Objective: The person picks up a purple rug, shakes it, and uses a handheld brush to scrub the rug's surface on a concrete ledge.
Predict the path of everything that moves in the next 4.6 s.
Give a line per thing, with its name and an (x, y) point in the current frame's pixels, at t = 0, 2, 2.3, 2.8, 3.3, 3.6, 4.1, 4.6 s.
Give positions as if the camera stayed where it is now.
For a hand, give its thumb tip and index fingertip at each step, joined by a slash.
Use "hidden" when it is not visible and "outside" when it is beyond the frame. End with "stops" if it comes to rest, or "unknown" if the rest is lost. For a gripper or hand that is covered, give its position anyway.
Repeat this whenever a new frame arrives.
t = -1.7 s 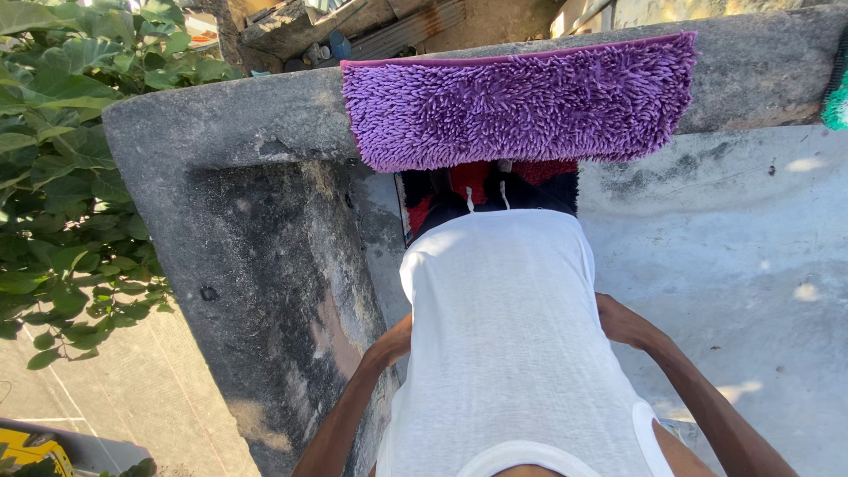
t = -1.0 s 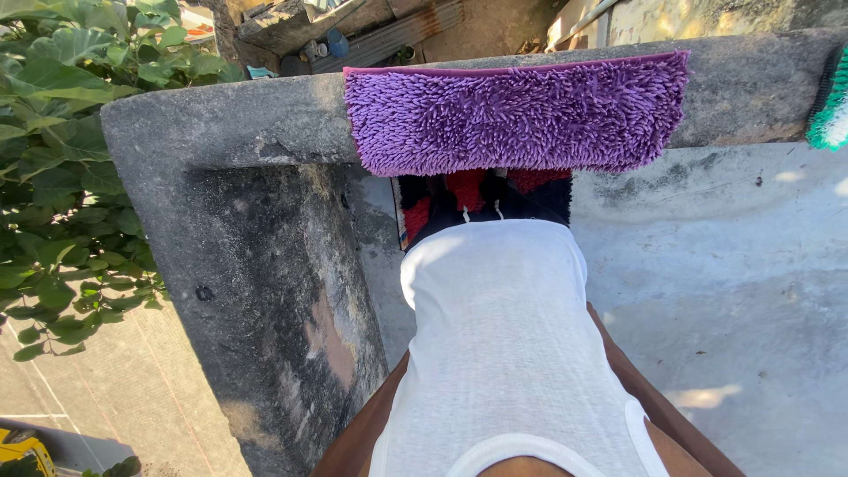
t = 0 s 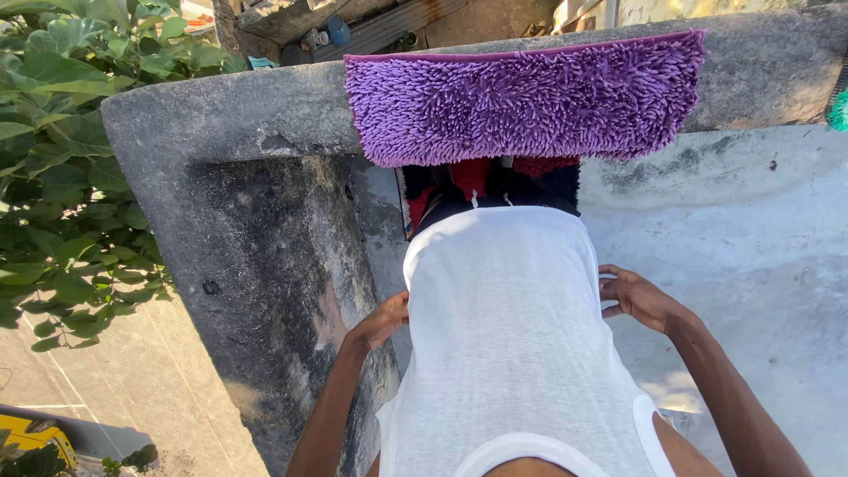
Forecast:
left hand: (416, 299)/(424, 292) (376, 44)/(351, 26) (494, 95)/(477, 58) (477, 99)/(477, 63) (578, 129)/(561, 79) (439, 105)/(425, 70) (436, 100)/(420, 63) (486, 102)/(483, 60)
right hand: (602, 286)/(586, 272) (639, 36)/(665, 17) (512, 122)/(525, 83) (510, 84)/(530, 49) (621, 59)/(636, 30) (618, 65)/(632, 36) stops

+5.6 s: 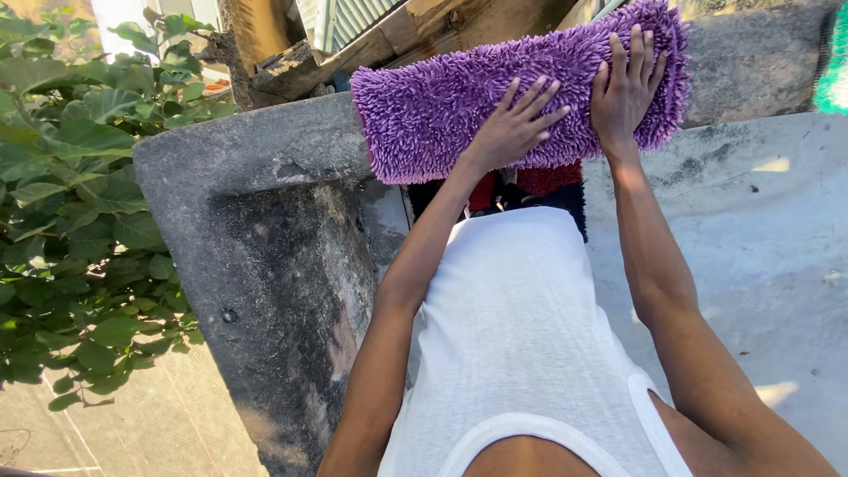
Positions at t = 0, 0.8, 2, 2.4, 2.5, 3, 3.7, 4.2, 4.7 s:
left hand: (544, 125)/(553, 91) (452, 104)/(451, 69) (453, 105)/(451, 73) (550, 87)/(523, 57) (584, 102)/(568, 60) (507, 112)/(483, 74) (559, 133)/(575, 97) (573, 150)/(587, 105) (530, 153)/(512, 110)
right hand: (606, 62)/(614, 37) (521, 80)/(550, 46) (528, 105)/(531, 67) (620, 49)/(641, 22) (622, 48)/(641, 21) (616, 59)/(631, 32) stops

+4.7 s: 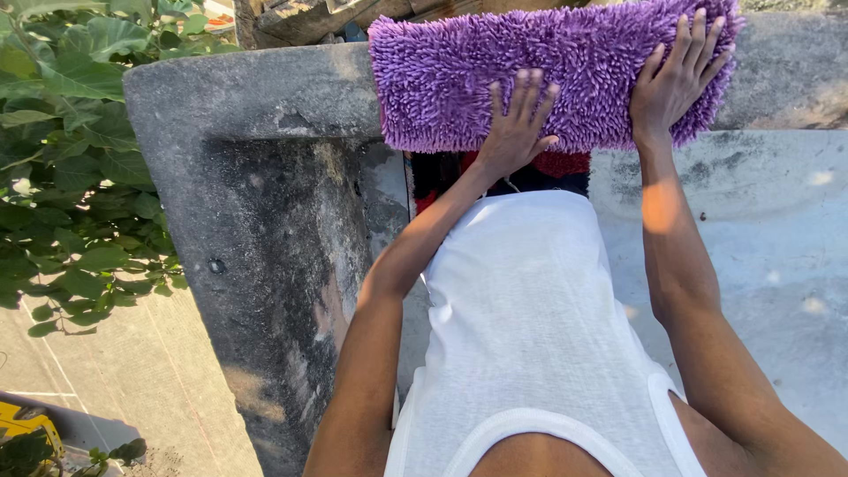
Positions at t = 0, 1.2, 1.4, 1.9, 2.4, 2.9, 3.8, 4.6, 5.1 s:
purple shaggy rug: (549, 80) (551, 82) (547, 86) (541, 93) (534, 256) (437, 248) (482, 206) (568, 182) (544, 92)
left hand: (551, 137)/(539, 89) (441, 73)/(430, 39) (561, 94)/(567, 47) (684, 138)/(690, 131) (556, 373)/(582, 368) (376, 328)/(318, 257) (468, 235)/(489, 215) (392, 168)/(404, 160) (404, 63)/(369, 39)
right hand: (660, 46)/(680, 18) (689, 97)/(731, 76) (684, 102)/(694, 79) (645, 194)/(688, 156) (525, 196)/(516, 173) (484, 224)/(459, 217) (575, 198)/(568, 186) (727, 189)/(729, 176) (712, 52)/(753, 30)

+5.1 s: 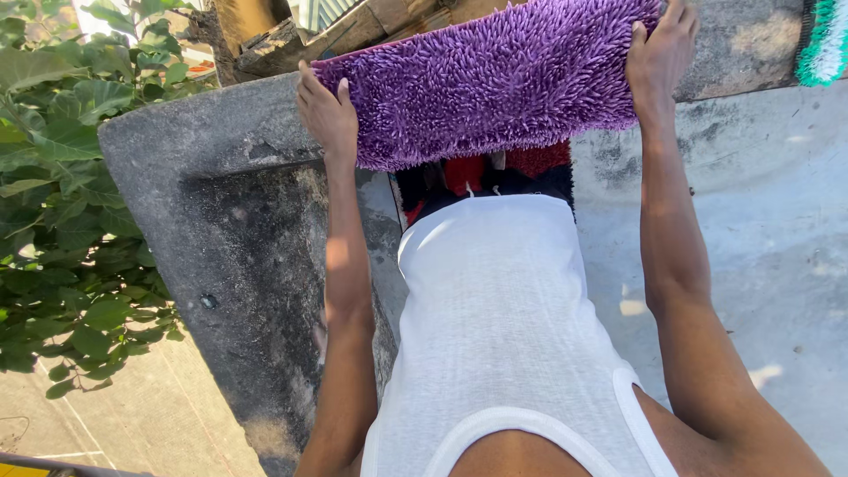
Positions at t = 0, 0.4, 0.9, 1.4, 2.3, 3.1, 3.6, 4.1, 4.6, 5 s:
purple shaggy rug: (488, 90) (501, 86) (505, 76) (501, 78) (501, 78) (501, 78) (501, 78) (501, 78) (500, 82) (504, 65)
left hand: (348, 82)/(311, 64) (347, 86)/(326, 78) (338, 68)/(316, 61) (440, 58)/(431, 24) (440, 51)/(430, 20) (535, 107)/(517, 46) (502, 77)/(465, 34) (370, 85)/(347, 57) (348, 99)/(333, 93) (319, 76)/(301, 68)
right hand: (637, 30)/(670, 4) (666, 63)/(680, 49) (674, 7)/outside (498, 35)/outside (591, 19)/outside (553, 25)/outside (552, 32)/(554, 4) (564, 32)/outside (649, 34)/(657, 40) (704, 4)/outside

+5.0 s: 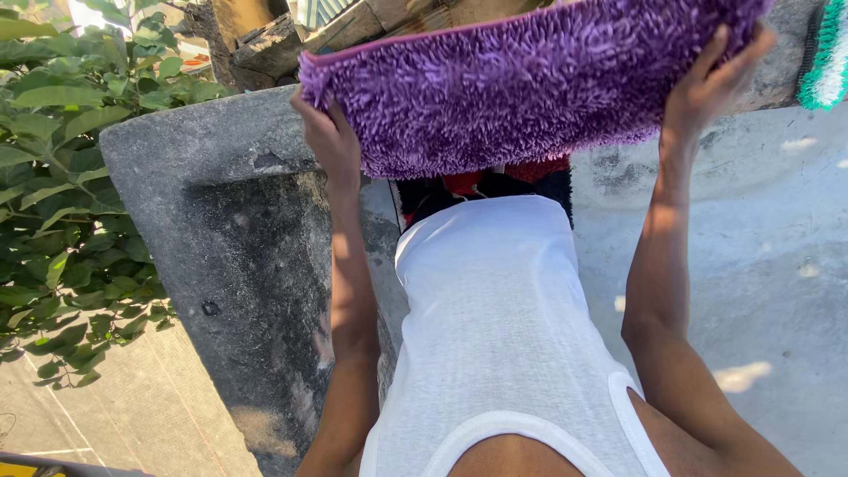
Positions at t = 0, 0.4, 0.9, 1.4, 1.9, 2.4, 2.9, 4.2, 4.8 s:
purple shaggy rug: (519, 86) (510, 86) (506, 104) (506, 104) (507, 98) (510, 95) (509, 96) (518, 89) (518, 89)
left hand: (333, 93)/(315, 85) (440, 83)/(418, 60) outside/(673, 466) (545, 404)/(569, 391) (363, 152)/(348, 146) (374, 181)/(371, 183) (366, 173)/(363, 168) (446, 75)/(439, 43) (447, 75)/(440, 47)
right hand: (721, 35)/(744, 25) (523, 73)/(548, 37) (470, 76)/(492, 37) (456, 106)/(447, 84) (445, 123)/(441, 97) (351, 112)/(349, 71) (395, 153)/(371, 119) (599, 86)/(622, 44) (515, 117)/(507, 78)

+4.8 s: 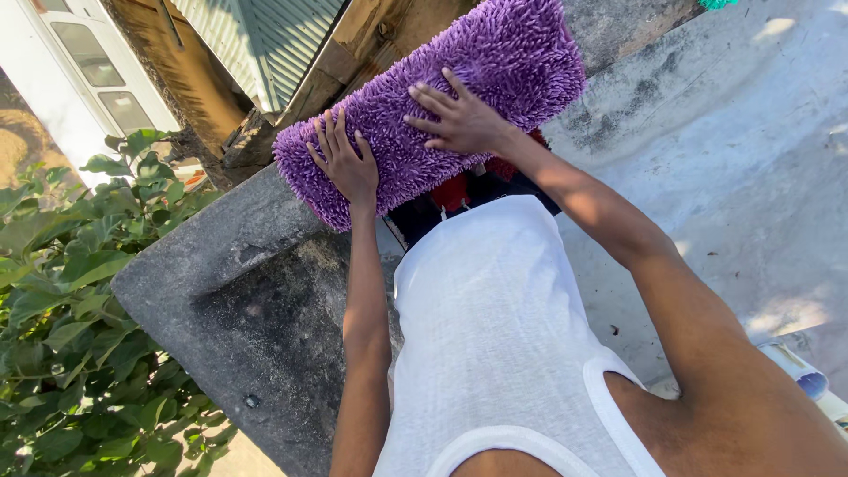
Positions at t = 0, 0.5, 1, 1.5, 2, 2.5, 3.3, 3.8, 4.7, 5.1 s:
left hand: (355, 131)/(339, 111) (353, 136)/(337, 116) (347, 134)/(332, 112) (347, 138)/(333, 117) (427, 146)/(382, 123) (438, 155)/(407, 135) (347, 159)/(322, 133) (306, 168)/(279, 157) (310, 190)/(289, 166) (309, 242)/(296, 224)
right hand: (428, 143)/(408, 113) (477, 28)/(491, 5) (451, 86)/(442, 60) (455, 66)/(463, 25) (470, 86)/(463, 55) (468, 87)/(457, 60) (469, 88)/(460, 63) (390, 163)/(369, 124) (373, 152)/(354, 141) (325, 203)/(298, 186)

